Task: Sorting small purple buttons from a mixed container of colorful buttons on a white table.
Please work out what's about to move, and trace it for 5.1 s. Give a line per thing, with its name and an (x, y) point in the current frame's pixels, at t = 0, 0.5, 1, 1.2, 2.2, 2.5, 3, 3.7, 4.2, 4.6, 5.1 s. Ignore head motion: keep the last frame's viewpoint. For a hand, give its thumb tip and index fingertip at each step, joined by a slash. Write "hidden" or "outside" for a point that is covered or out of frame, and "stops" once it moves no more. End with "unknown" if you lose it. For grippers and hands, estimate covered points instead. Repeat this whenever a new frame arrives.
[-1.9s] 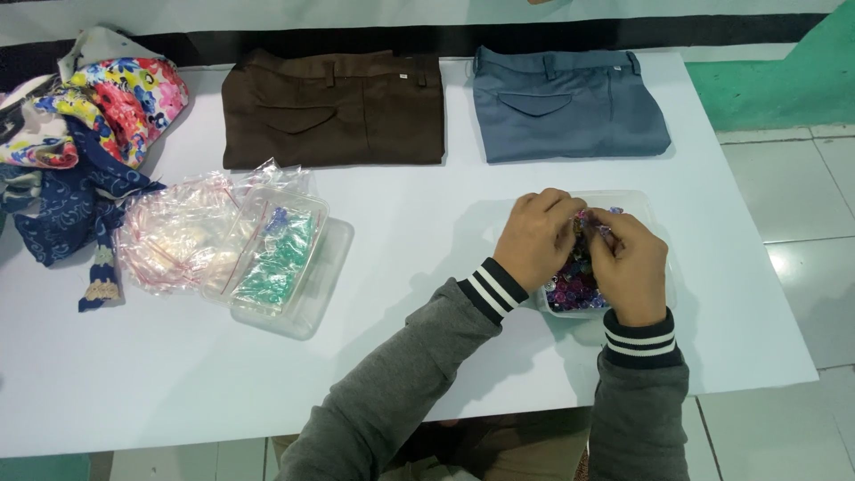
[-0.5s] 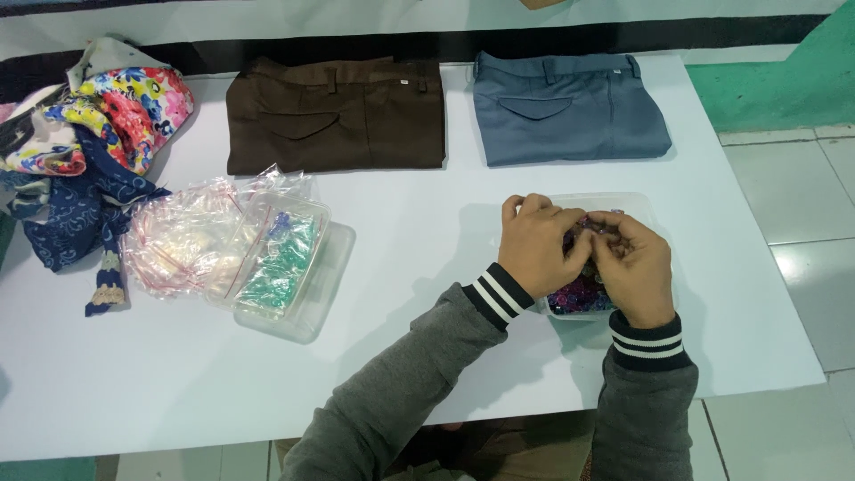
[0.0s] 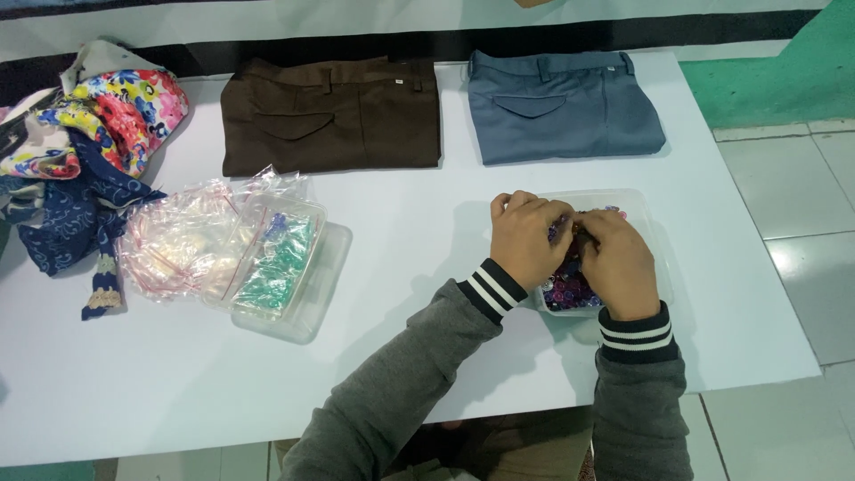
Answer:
small purple button: hidden hidden (535, 196) (526, 201) (424, 219) (420, 217) (419, 216) (418, 222) stops
small purple button: hidden hidden (593, 216) (593, 216) (451, 222) (439, 216) (433, 218) hidden hidden (430, 229) (430, 229)
left hand: (568, 226)/(569, 216) (566, 216)/(575, 206) (536, 198)/(536, 189) (528, 201)/(527, 193) (429, 221)/(427, 214) (427, 219)/(421, 216) (425, 220)/(417, 211) (452, 222)/(455, 205) (475, 247)/(481, 239) (482, 251)/(490, 246) (484, 250)/(493, 246)
right hand: (585, 240)/(573, 220) (599, 235)/(595, 211) (594, 217)/(592, 223) (597, 216)/(599, 221) (452, 227)/(452, 215) (436, 219)/(439, 212) (437, 225)/(439, 209) (468, 247)/(456, 225) (533, 255)/(522, 247) (596, 241)/(593, 228) (577, 279)/(572, 261)

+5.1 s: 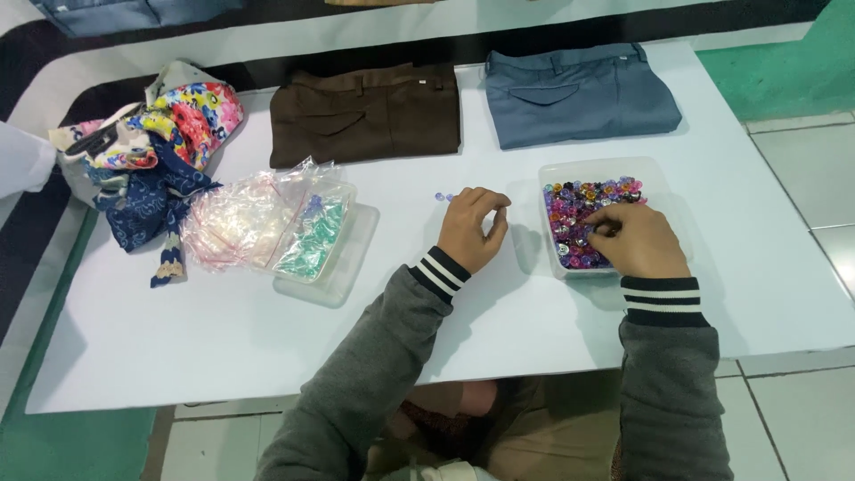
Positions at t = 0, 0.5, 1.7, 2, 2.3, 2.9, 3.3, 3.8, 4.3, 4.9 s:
left hand: (500, 213)/(508, 207) (598, 207)/(588, 206) (573, 215)/(582, 213) (570, 222)/(578, 217) (567, 221)/(577, 216) (583, 211)/(593, 204) (598, 211)/(600, 208) (579, 203)/(581, 201) (575, 205)/(585, 188) (576, 203)/(586, 186)
right hand: (592, 240)/(588, 225) (606, 222)/(609, 203) (614, 233)/(603, 206) (598, 235)/(599, 211) (610, 231)/(605, 220) (603, 214)/(604, 202) (604, 221)/(600, 203) (596, 227)/(601, 209) (613, 229)/(612, 210) (603, 223)/(601, 206)

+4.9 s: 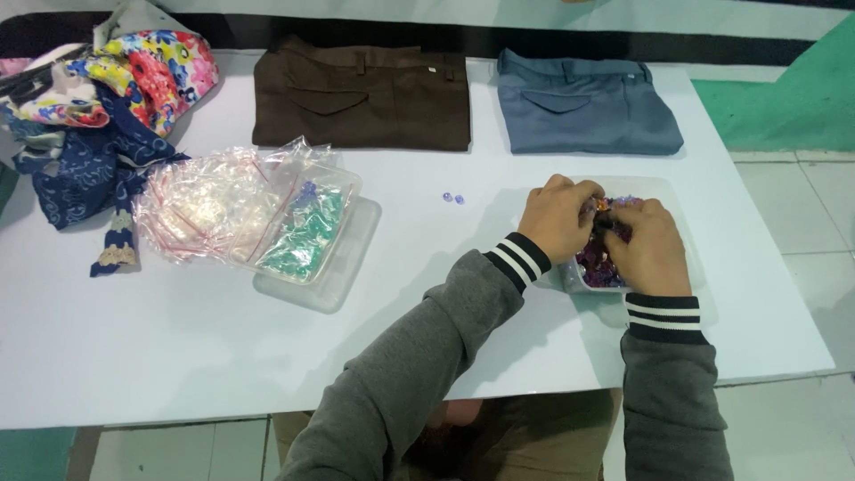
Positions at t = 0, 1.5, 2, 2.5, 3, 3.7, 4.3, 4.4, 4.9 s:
left hand: (589, 213)/(599, 197) (585, 211)/(599, 200) (602, 206)/(604, 207) (603, 209)/(602, 204) (601, 212)/(600, 201) (600, 214)/(602, 202) (598, 212)/(604, 204) (597, 212)/(605, 203) (602, 199)/(599, 191)
right hand: (608, 235)/(607, 218) (616, 233)/(608, 219) (615, 223)/(612, 209) (603, 231)/(594, 211) (618, 224)/(615, 209) stops

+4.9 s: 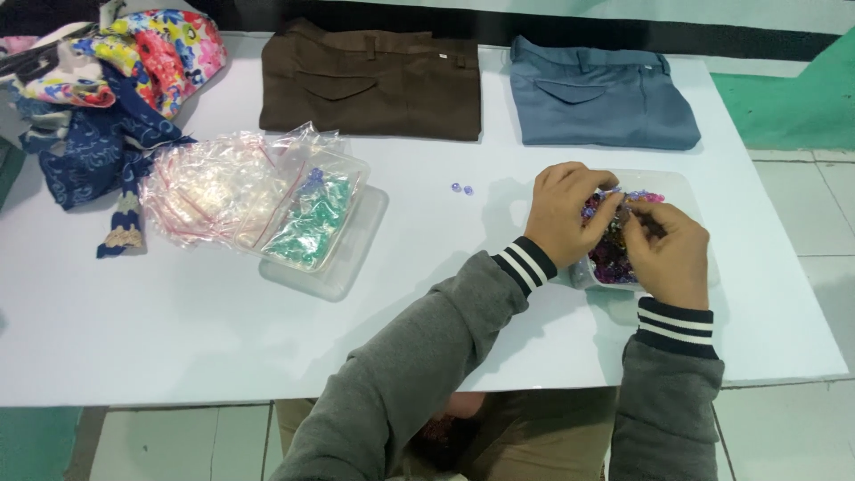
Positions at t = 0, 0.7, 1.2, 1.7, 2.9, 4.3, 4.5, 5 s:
small purple button: (617, 190) (558, 193) (450, 206) (457, 198) stops
small purple button: (627, 203) (692, 217) (487, 216) (469, 200) stops
left hand: (617, 197)/(615, 187) (559, 199)/(555, 193) (455, 212)/(454, 204) (454, 206)/(454, 194) (452, 202)/(455, 180) (459, 205)/(464, 187) (462, 206)/(464, 178) (469, 209)/(473, 182)
right hand: (628, 217)/(622, 209) (699, 223)/(688, 214) (485, 223)/(488, 218) (469, 204)/(475, 202) (474, 204)/(480, 185) (474, 211)/(475, 189) (478, 214)/(480, 191) (486, 226)/(488, 202)

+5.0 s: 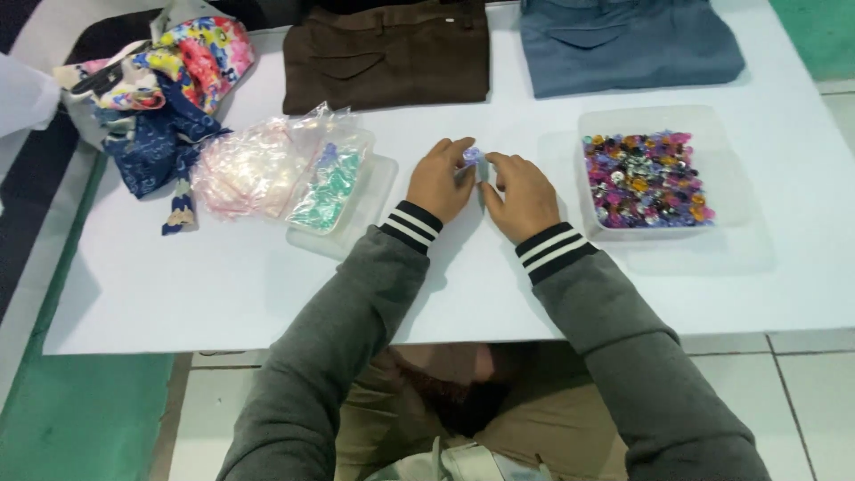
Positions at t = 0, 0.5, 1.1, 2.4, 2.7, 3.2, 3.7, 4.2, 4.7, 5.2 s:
left hand: (470, 169)/(473, 142) (471, 174)/(473, 152) (467, 170)/(468, 155) (581, 151)/(584, 159) (581, 166)/(595, 166) (579, 131)/(596, 109) (570, 125)/(589, 108) (573, 126)/(591, 114) (589, 133)/(599, 130) (598, 170)/(601, 174)
right hand: (485, 183)/(487, 160) (479, 187)/(484, 175) (478, 187)/(483, 178) (644, 202)/(646, 200) (617, 209)/(616, 227) (611, 184)/(609, 173) (621, 173)/(618, 157) (633, 170)/(627, 159) (644, 162)/(637, 145) (684, 147)/(689, 118)

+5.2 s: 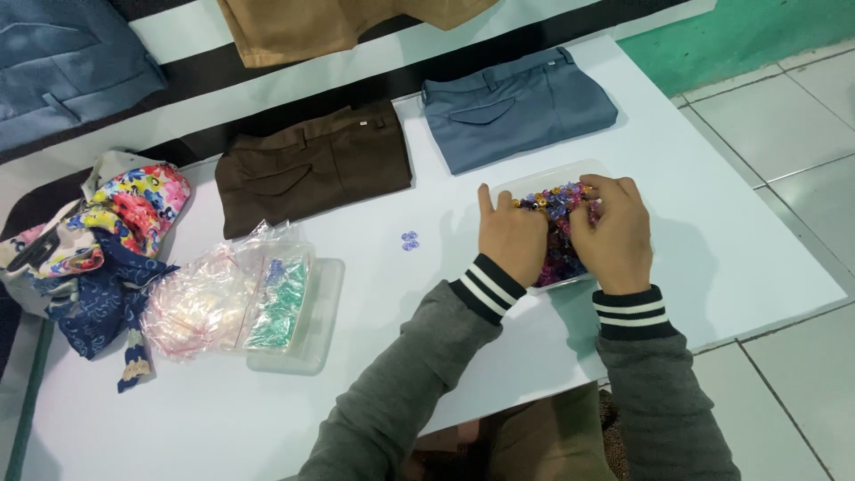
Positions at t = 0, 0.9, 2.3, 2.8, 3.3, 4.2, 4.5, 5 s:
small purple button: hidden hidden hidden hidden hidden (467, 237) (427, 259) (400, 260)
small purple button: hidden hidden hidden hidden (561, 202) (553, 201) (553, 201) (452, 247)
left hand: (525, 238)/(529, 240) (530, 216)/(533, 214) (543, 192)/(545, 193) (547, 198)/(549, 193) (549, 198)/(550, 187) (469, 239)/(460, 241) (428, 262)/(421, 263) (406, 265)/(404, 261)
right hand: (587, 209)/(583, 183) (568, 231)/(553, 215) (568, 232)/(561, 218) (562, 233)/(559, 226) (563, 212)/(562, 201) (553, 212)/(560, 209) (555, 210)/(559, 207) (448, 250)/(446, 240)

